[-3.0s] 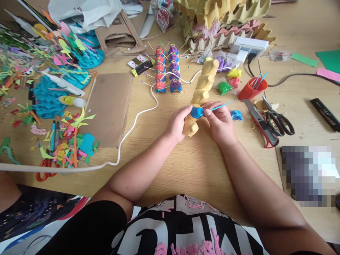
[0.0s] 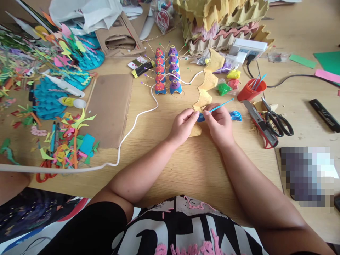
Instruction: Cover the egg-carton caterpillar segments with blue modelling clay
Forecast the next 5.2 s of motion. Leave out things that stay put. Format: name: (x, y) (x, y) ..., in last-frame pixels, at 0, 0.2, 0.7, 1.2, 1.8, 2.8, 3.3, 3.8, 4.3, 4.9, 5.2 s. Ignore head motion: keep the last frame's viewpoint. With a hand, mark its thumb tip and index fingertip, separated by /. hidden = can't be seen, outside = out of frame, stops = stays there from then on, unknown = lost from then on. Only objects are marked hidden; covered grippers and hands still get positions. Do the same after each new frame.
left hand: (203, 109)/(192, 124) (204, 110)/(191, 124) (205, 110)/(192, 124) (204, 110)/(192, 124) (205, 110)/(192, 124) (201, 109)/(191, 123) (200, 107)/(193, 121) (197, 104)/(193, 117) (199, 105)/(195, 118) (200, 107)/(193, 120) (200, 108)/(191, 122)

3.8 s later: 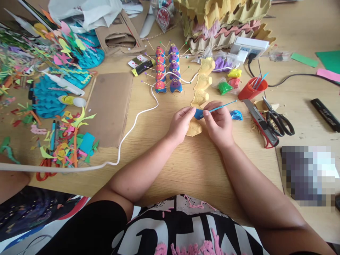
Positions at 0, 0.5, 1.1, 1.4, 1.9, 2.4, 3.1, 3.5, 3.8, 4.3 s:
left hand: (198, 103)/(194, 116) (200, 104)/(195, 117) (200, 105)/(193, 119) (201, 106)/(192, 121) (202, 109)/(190, 122) (200, 106)/(193, 120) (200, 107)/(191, 121) stops

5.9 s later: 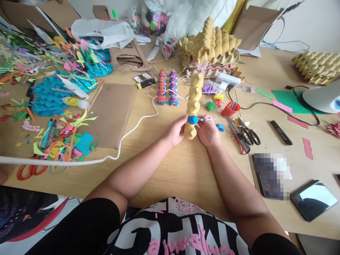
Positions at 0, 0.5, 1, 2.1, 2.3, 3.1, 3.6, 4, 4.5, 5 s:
thin blue sculpting tool: (208, 120) (208, 121) hidden hidden hidden (205, 126) stops
left hand: (190, 113)/(193, 117) (189, 110)/(194, 115) (191, 112)/(194, 117) (194, 115)/(195, 120) (193, 116)/(193, 121) (195, 118)/(194, 122) (195, 117)/(194, 121) (199, 120)/(191, 124) (194, 115)/(194, 122) (195, 117)/(195, 121)
right hand: (204, 117)/(206, 121) (201, 116)/(200, 118) (198, 120)/(194, 122) (200, 120)/(196, 123) (199, 121)/(196, 124) (198, 121)/(196, 125) (198, 120)/(196, 123) (196, 121)/(194, 124) (198, 121)/(196, 124) (196, 124)/(195, 124)

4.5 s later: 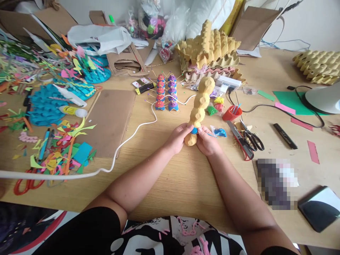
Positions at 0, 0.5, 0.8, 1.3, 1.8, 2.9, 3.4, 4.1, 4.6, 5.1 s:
left hand: (195, 124)/(194, 129) (196, 125)/(195, 128) (197, 127)/(195, 129) (195, 126)/(195, 131) (196, 127)/(195, 131) (196, 126)/(196, 129) (196, 127)/(196, 129) (195, 126)/(194, 128) (193, 123)/(195, 128) (190, 117)/(193, 126)
right hand: (198, 128)/(197, 131) (196, 132)/(196, 131) (198, 131)/(196, 131) (199, 131)/(195, 131) (199, 130)/(196, 131) (202, 125)/(196, 130) (200, 129)/(196, 131) (198, 129)/(196, 131) (196, 131)/(197, 133) (193, 133)/(194, 134)

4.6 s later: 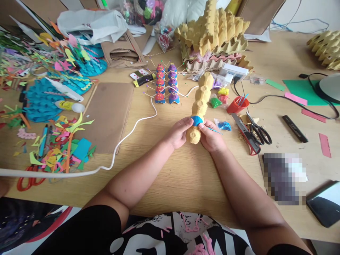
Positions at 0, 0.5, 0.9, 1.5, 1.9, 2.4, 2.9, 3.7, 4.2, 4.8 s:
thin blue sculpting tool: (211, 129) (210, 130) (210, 131) (214, 130) hidden hidden hidden (212, 133) (216, 121) (210, 126)
left hand: (195, 116)/(198, 121) (192, 110)/(196, 120) (192, 110)/(196, 120) (195, 113)/(197, 122) (196, 117)/(197, 124) (199, 122)/(199, 125) (197, 115)/(197, 122) (194, 111)/(195, 122) stops
right hand: (199, 124)/(200, 127) (196, 126)/(197, 128) (196, 126)/(197, 128) (202, 123)/(199, 127) (204, 122)/(199, 126) (204, 120)/(201, 125) (204, 117)/(201, 122) (195, 127)/(203, 126) (207, 118)/(208, 120) (193, 124)/(199, 126)

